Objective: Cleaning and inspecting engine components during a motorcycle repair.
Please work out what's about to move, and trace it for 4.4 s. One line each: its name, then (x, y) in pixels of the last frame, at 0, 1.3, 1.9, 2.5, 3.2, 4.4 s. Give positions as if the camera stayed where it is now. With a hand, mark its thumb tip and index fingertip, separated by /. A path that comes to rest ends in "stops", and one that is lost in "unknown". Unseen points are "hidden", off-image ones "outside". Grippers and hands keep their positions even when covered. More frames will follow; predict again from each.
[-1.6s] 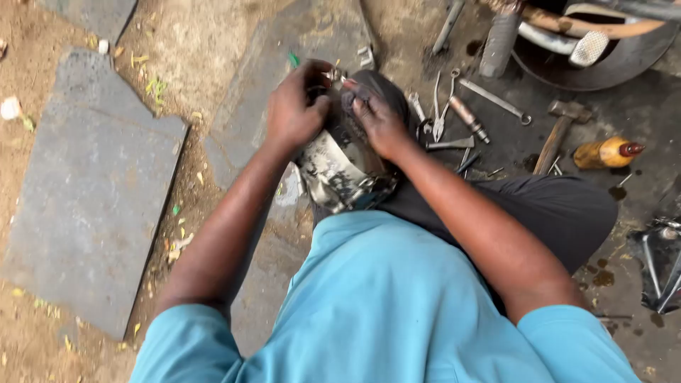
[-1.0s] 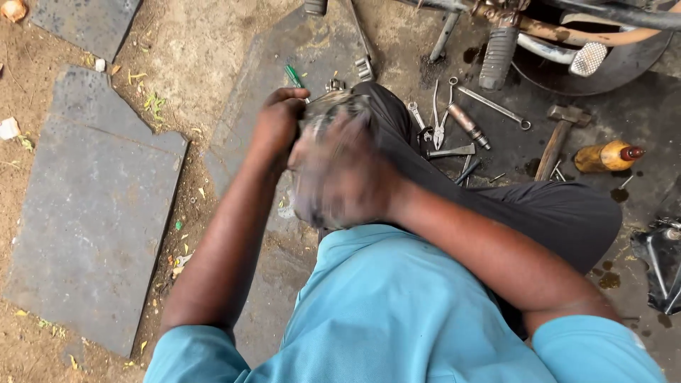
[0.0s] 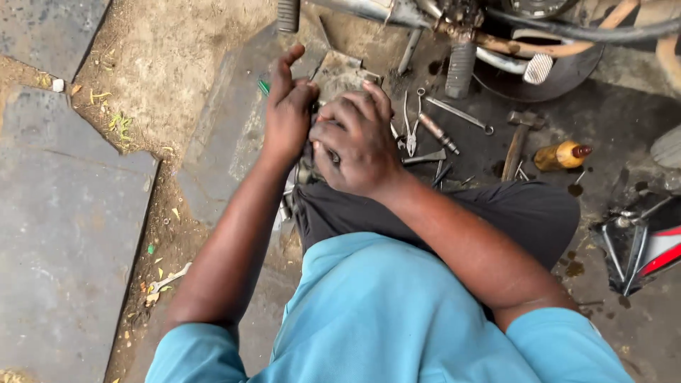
metal engine clutch cover: (335, 90) (327, 161) (300, 146) (297, 172) (306, 167) (322, 159)
purple rag: hidden (402, 104) (357, 126) (328, 114) (322, 130) (352, 132)
left hand: (308, 87)/(302, 62) (296, 131)/(294, 122) (273, 102)/(273, 116) (278, 102)/(280, 119) (299, 111)/(296, 121) (315, 118)/(308, 120)
right hand: (317, 142)/(321, 133) (410, 81)/(402, 74) (360, 113)/(355, 101) (315, 152)/(299, 127) (325, 132)/(325, 115) (348, 141)/(355, 132)

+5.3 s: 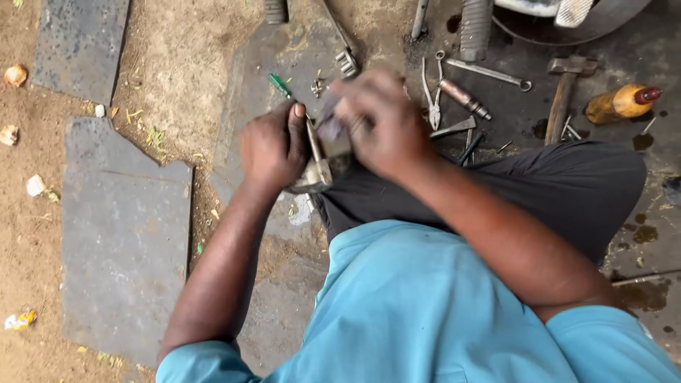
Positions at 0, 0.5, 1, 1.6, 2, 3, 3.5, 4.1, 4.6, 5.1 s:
metal engine clutch cover: (321, 160) (330, 153) (322, 148) (330, 142) (316, 150) (327, 138) (316, 141) (320, 149) (327, 137) (311, 150)
purple rag: (335, 117) (365, 115) (378, 109) (441, 105) (360, 114) (392, 92) (370, 102) (365, 118) (383, 147) (326, 130)
left hand: (302, 105)/(299, 114) (300, 107)/(296, 117) (292, 117)/(281, 135) (271, 130)/(272, 142) (263, 130)/(270, 134) (298, 121)/(282, 143) (292, 118)/(282, 139) (299, 139)/(283, 141) (292, 130)/(282, 149) (280, 135)/(281, 146)
right hand: (336, 111)/(332, 90) (370, 112)/(366, 95) (381, 107)/(376, 97) (438, 127)/(422, 116) (386, 128)/(387, 112) (401, 120)/(394, 114) (381, 120)/(390, 113) (378, 132)/(379, 119) (409, 144)/(391, 123) (350, 139)/(339, 113)

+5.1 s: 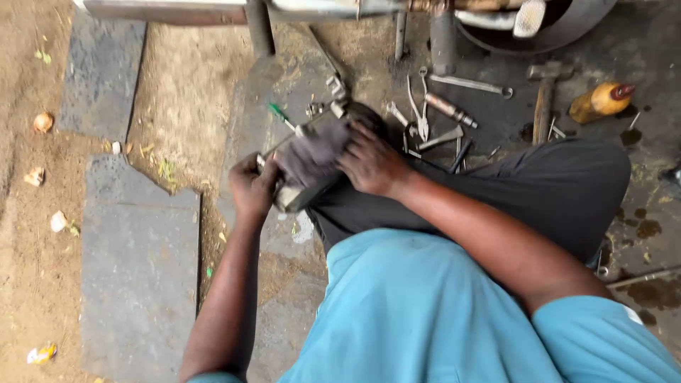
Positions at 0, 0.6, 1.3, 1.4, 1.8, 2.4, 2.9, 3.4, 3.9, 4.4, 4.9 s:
metal engine clutch cover: (303, 172) (310, 168) (324, 168) (325, 167) (323, 173) (324, 148) (329, 155) (333, 154) (345, 158) (337, 154) (327, 158)
purple rag: (316, 152) (384, 124) (385, 126) (387, 113) (358, 140) (396, 149) (355, 138) (348, 127) (372, 138) (373, 118) (435, 159)
left hand: (273, 159)/(275, 169) (279, 160)/(281, 172) (282, 179)/(270, 173) (282, 181)/(270, 181) (289, 160)/(279, 158) (273, 117)/(278, 116) (289, 113)/(289, 116) (298, 112)/(302, 116) (313, 107)/(308, 112) (298, 111)/(298, 114) (278, 121)/(281, 125)
right hand: (338, 159)/(327, 136) (363, 170)/(343, 160) (389, 135)/(388, 128) (400, 112)/(396, 109) (361, 151)/(366, 143) (404, 164)/(402, 160) (367, 166)/(375, 158) (358, 164)/(354, 148) (374, 160)/(380, 153) (376, 167)/(373, 152) (441, 133)/(441, 132)

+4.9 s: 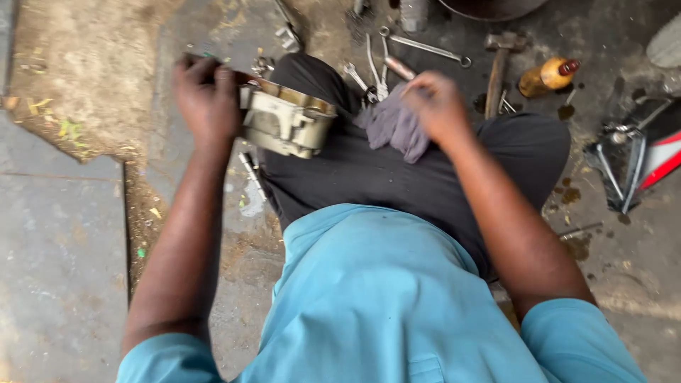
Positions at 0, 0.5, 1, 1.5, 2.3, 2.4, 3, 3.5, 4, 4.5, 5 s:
metal engine clutch cover: (283, 117) (279, 118) (277, 133) (242, 92) (312, 128) (308, 126) (305, 130) stops
purple rag: (396, 124) (478, 78) (466, 83) stops
left hand: (224, 70)/(227, 74) (222, 87)/(231, 83) (218, 95)/(230, 90) (230, 51)/(222, 32) (287, 60)/(288, 61) (284, 58)/(283, 59) (283, 56)/(284, 53) (283, 56)/(283, 57) (283, 54)/(281, 55) (279, 58)/(278, 57) (276, 59)/(276, 59)
right hand: (405, 95)/(405, 94) (450, 115)/(453, 111) (516, 90)/(516, 91) (546, 275)/(554, 278) (546, 147)/(546, 135) (456, 152)/(457, 146) (374, 174)/(366, 159) (369, 174)/(363, 159) (367, 171)/(359, 156) (365, 176)/(357, 162) (363, 174)/(352, 159)

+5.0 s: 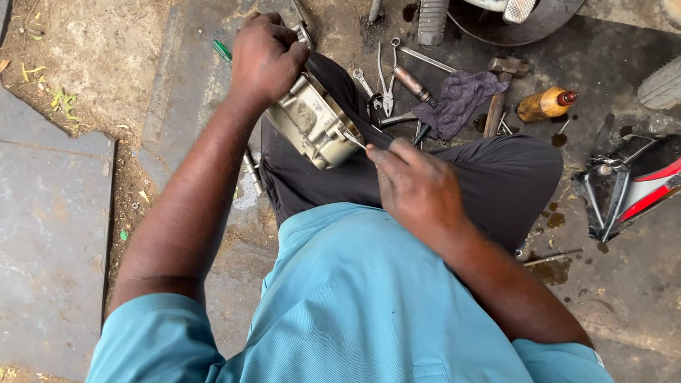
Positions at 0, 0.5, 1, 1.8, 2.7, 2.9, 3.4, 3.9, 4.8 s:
metal engine clutch cover: (314, 120) (314, 116) (304, 109) (299, 105) (297, 102) (295, 100) (296, 90) (297, 90) (311, 116)
thin metal scraping tool: (356, 140) (360, 143) (356, 141) (356, 127) (365, 134) (354, 134) (353, 120) (351, 137) (353, 125)
left hand: (299, 47)/(298, 48) (294, 44)/(297, 52) (277, 40)/(277, 46) (277, 36)/(276, 38) (266, 33)/(263, 43) (266, 31)/(265, 45) (258, 28)/(261, 46) (258, 31)/(262, 46) (279, 47)/(279, 53)
right hand: (379, 165)/(371, 149) (383, 170)/(377, 154) (378, 163)/(372, 149) (377, 153)/(370, 135) (384, 150)/(379, 140) (372, 153)/(367, 142) (373, 136)/(367, 126) (373, 152)/(366, 146) (378, 136)/(371, 125)

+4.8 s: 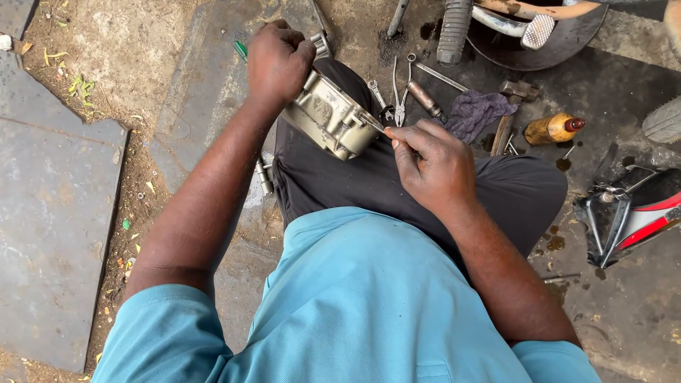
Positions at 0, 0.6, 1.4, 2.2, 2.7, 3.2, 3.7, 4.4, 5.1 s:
metal engine clutch cover: (329, 115) (329, 118) (330, 120) (330, 111) (330, 114) (322, 122) (322, 124) (320, 124) (313, 121)
purple rag: (477, 111) (477, 111) (477, 111) (477, 111) (477, 111) (477, 111) (463, 114) (423, 129) (213, 179)
thin metal scraping tool: (375, 126) (378, 125) (376, 119) (457, 115) hidden hidden hidden hidden hidden
left hand: (305, 44)/(303, 51) (304, 50)/(308, 61) (304, 49)/(309, 59) (297, 47)/(295, 50) (295, 58)/(295, 62) (290, 64)/(290, 66) (292, 65)/(290, 71) (293, 63)/(294, 68) (302, 58)/(303, 59)
right hand: (398, 139)/(392, 128) (406, 131)/(398, 124) (403, 120)/(393, 115) (476, 121)/(474, 114) (451, 138)/(453, 133) (455, 140)/(451, 133) (450, 153)/(448, 142) (519, 98)/(516, 93) (358, 143)/(351, 125)

